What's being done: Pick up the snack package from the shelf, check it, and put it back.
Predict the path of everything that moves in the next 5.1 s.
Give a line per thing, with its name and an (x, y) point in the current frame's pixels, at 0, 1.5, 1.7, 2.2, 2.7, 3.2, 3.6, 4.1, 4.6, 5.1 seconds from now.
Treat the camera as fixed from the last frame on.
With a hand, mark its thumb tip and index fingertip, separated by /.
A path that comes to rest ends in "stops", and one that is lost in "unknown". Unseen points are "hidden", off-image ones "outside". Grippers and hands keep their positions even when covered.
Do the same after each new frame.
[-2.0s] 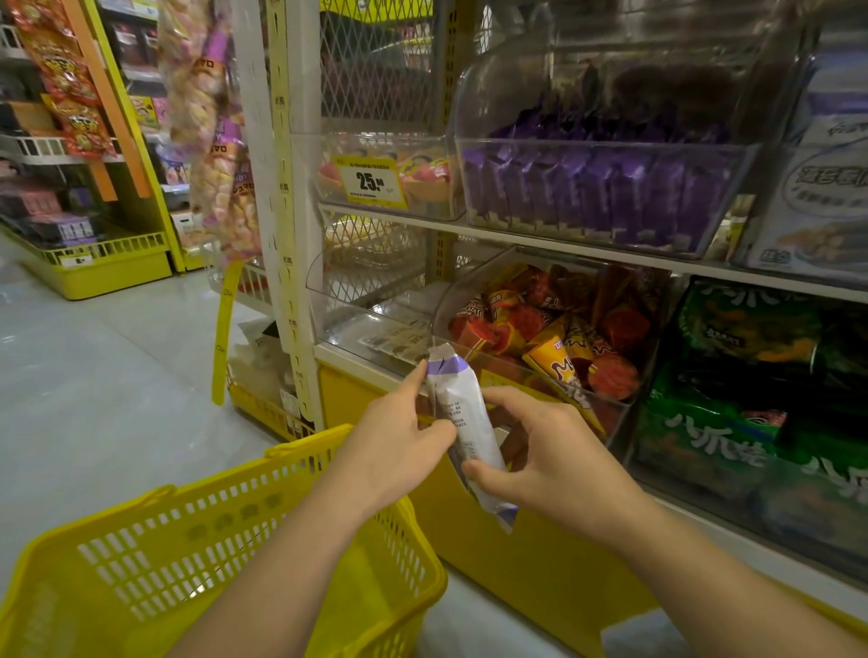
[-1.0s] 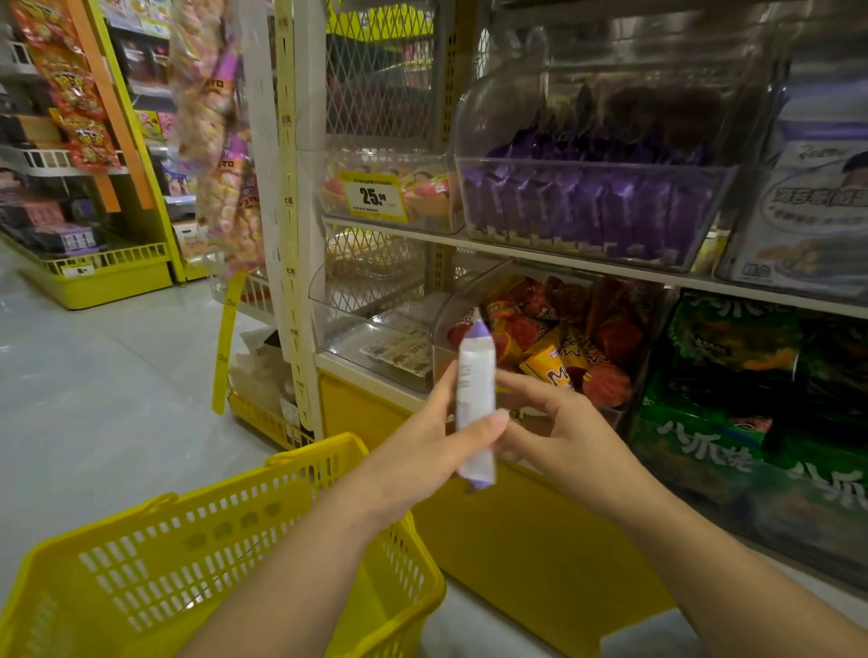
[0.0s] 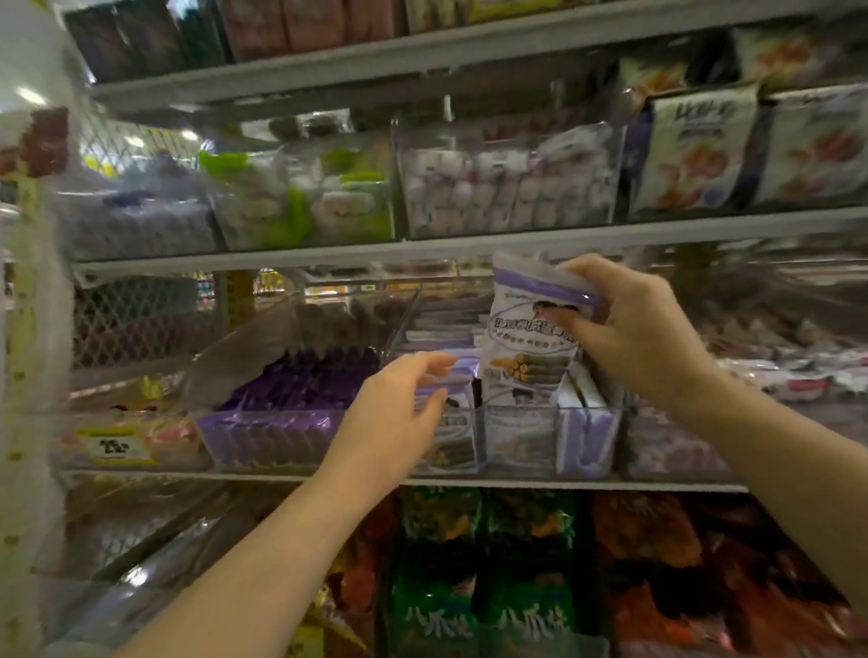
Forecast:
white and purple seaweed roll packet: hidden hidden (515, 345) (555, 278) (395, 341) (207, 643) outside outside outside (205, 657)
left hand: (444, 385)/(456, 351) (497, 362)/(496, 329) (494, 381)/(504, 348) (496, 405)/(514, 372) (291, 385)/(310, 382) (202, 549)/(218, 568) (168, 623)/(189, 627) (151, 618)/(185, 615) outside/(230, 650) (204, 648)/(192, 584)
right hand: (543, 312)/(542, 284) (538, 358)/(531, 355) (530, 321)/(540, 323) (602, 238)/(611, 248) (454, 301)/(463, 315) (238, 553)/(240, 552) (212, 612)/(199, 636) outside (232, 634)/outside outside/(208, 629)

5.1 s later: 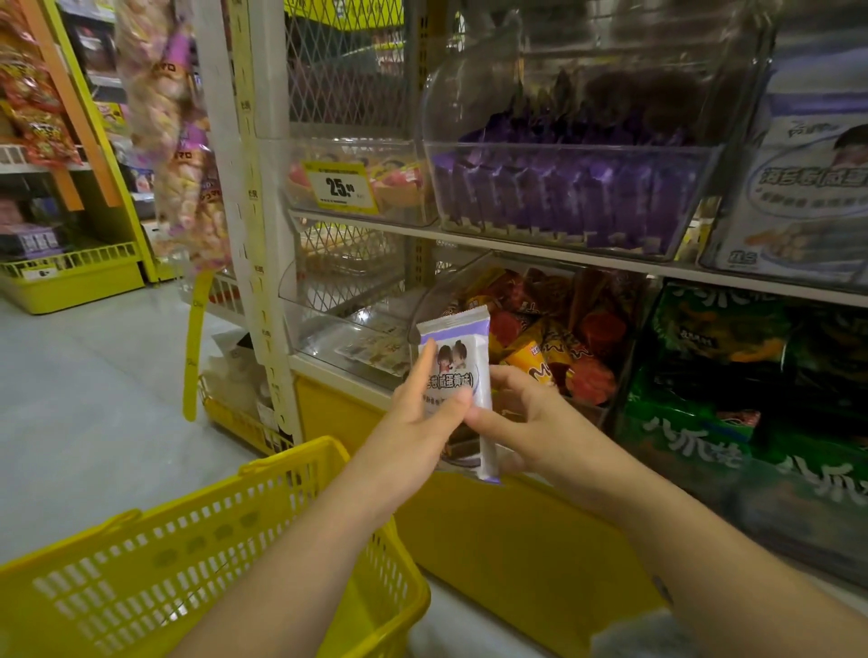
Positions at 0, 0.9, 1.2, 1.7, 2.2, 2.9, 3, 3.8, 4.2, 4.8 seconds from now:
white and purple seaweed roll packet: (458, 393) (465, 405) (451, 408) (446, 378) (431, 365) (433, 376) (434, 374) (620, 298) outside hidden
left hand: (467, 383)/(435, 327) (443, 397)/(463, 370) (439, 400)/(461, 380) (427, 376)/(421, 362) (419, 351)/(404, 344) (431, 407)/(422, 346) (430, 410)/(419, 344) (588, 270)/(621, 222) outside outside
right hand: (461, 409)/(456, 371) (479, 390)/(477, 341) (473, 401)/(466, 332) (492, 378)/(475, 341) (452, 431)/(447, 340) (463, 440)/(433, 369) (463, 437)/(435, 366) (661, 254)/(685, 136) unknown

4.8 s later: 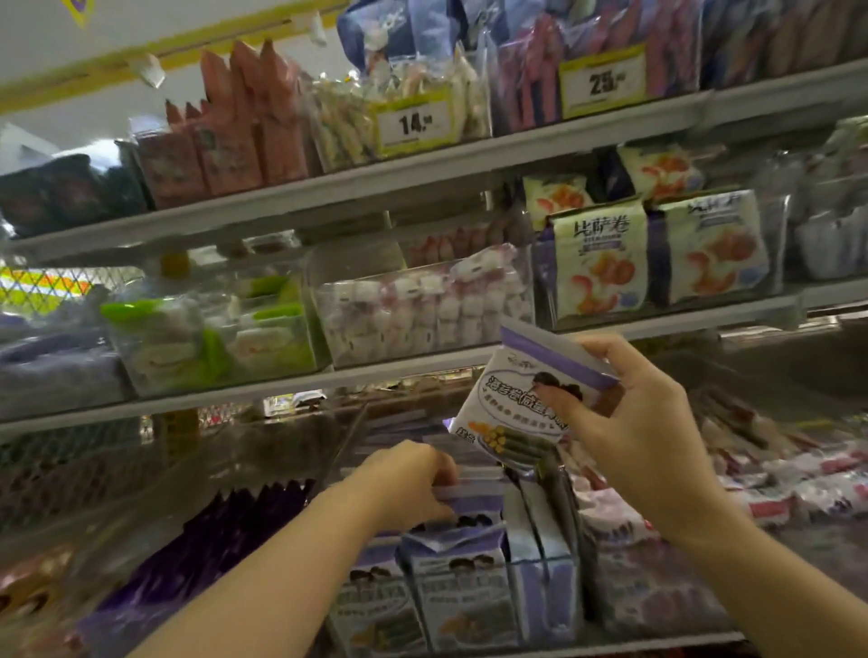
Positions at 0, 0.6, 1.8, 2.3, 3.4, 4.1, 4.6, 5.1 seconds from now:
white and purple seaweed roll packet: (526, 399) (485, 465) hidden hidden hidden hidden hidden hidden
white and purple seaweed roll packet: hidden hidden (218, 519) outside outside outside outside outside
left hand: (453, 514)/(457, 493) (441, 474)/(445, 465) (142, 468)/(133, 484) outside outside outside outside outside
right hand: (534, 388)/(546, 357) (496, 450)/(505, 425) (378, 531)/(379, 526) outside outside outside outside outside

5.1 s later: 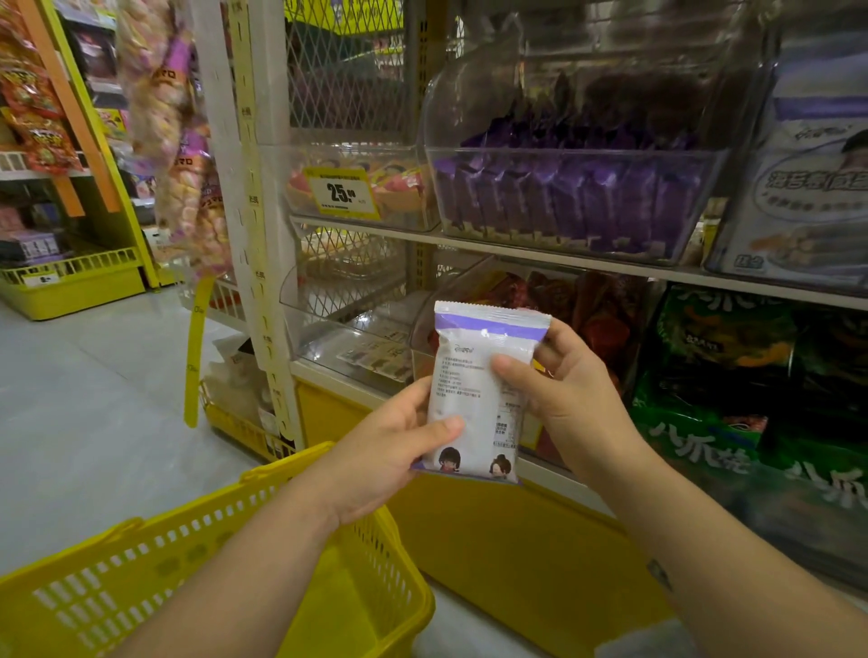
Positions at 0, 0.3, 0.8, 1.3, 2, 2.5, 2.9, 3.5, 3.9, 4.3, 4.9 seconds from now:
white and purple seaweed roll packet: (480, 393) (433, 356) (452, 375) (457, 388) (452, 402) (464, 398) (478, 387) (617, 350) outside outside outside
left hand: (462, 423)/(473, 380) (415, 380)/(430, 352) (422, 386)/(437, 350) (449, 369)/(469, 360) (413, 359)/(425, 348) (446, 417)/(432, 341) (487, 416)/(461, 338) (594, 342)/(606, 313) outside outside outside
right hand: (493, 361)/(504, 315) (473, 395)/(459, 343) (459, 423)/(451, 366) (445, 426)/(435, 347) (440, 442)/(418, 388) (460, 421)/(436, 391) (485, 386)/(451, 361) (645, 295)/(645, 249) outside unknown

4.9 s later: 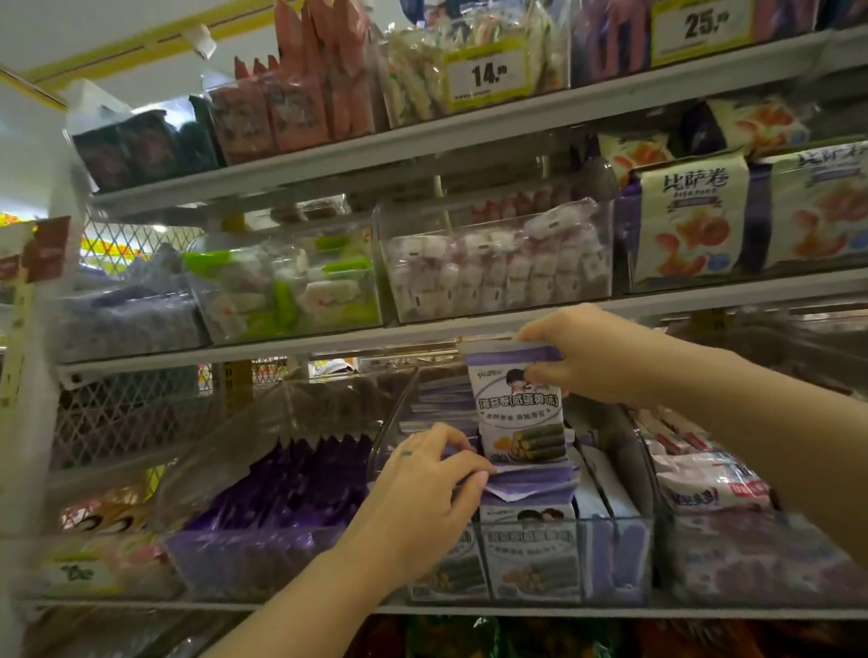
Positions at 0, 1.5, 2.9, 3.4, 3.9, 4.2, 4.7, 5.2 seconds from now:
white and purple seaweed roll packet: hidden (507, 432) (399, 431) outside outside outside outside outside
left hand: (484, 466)/(502, 459) (494, 474)/(501, 455) (319, 427)/(301, 398) outside outside outside outside outside
right hand: (518, 369)/(505, 353) (516, 449)/(520, 436) (392, 399)/(430, 406) outside outside outside outside outside

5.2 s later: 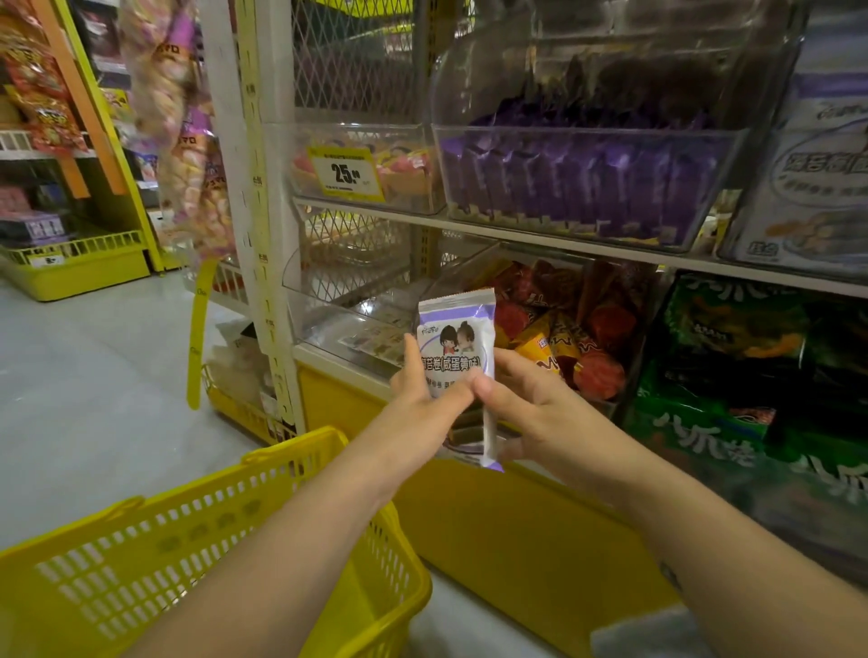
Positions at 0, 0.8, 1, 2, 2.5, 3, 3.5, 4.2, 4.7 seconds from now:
white and purple seaweed roll packet: (458, 380) (515, 396) (501, 389) (453, 344) (447, 346) (450, 371) (460, 369) (562, 333) outside
left hand: (480, 365)/(415, 323) (502, 394)/(519, 353) (483, 382)/(482, 329) (433, 354)/(430, 325) (453, 348)/(430, 307) (418, 357)/(444, 318) (456, 413)/(410, 310) (537, 321)/(558, 282) outside
right hand: (474, 377)/(450, 352) (514, 366)/(506, 324) (533, 330)/(500, 313) (486, 409)/(475, 379) (456, 414)/(451, 355) (456, 409)/(438, 360) (472, 400)/(454, 362) (623, 315)/(629, 231) outside

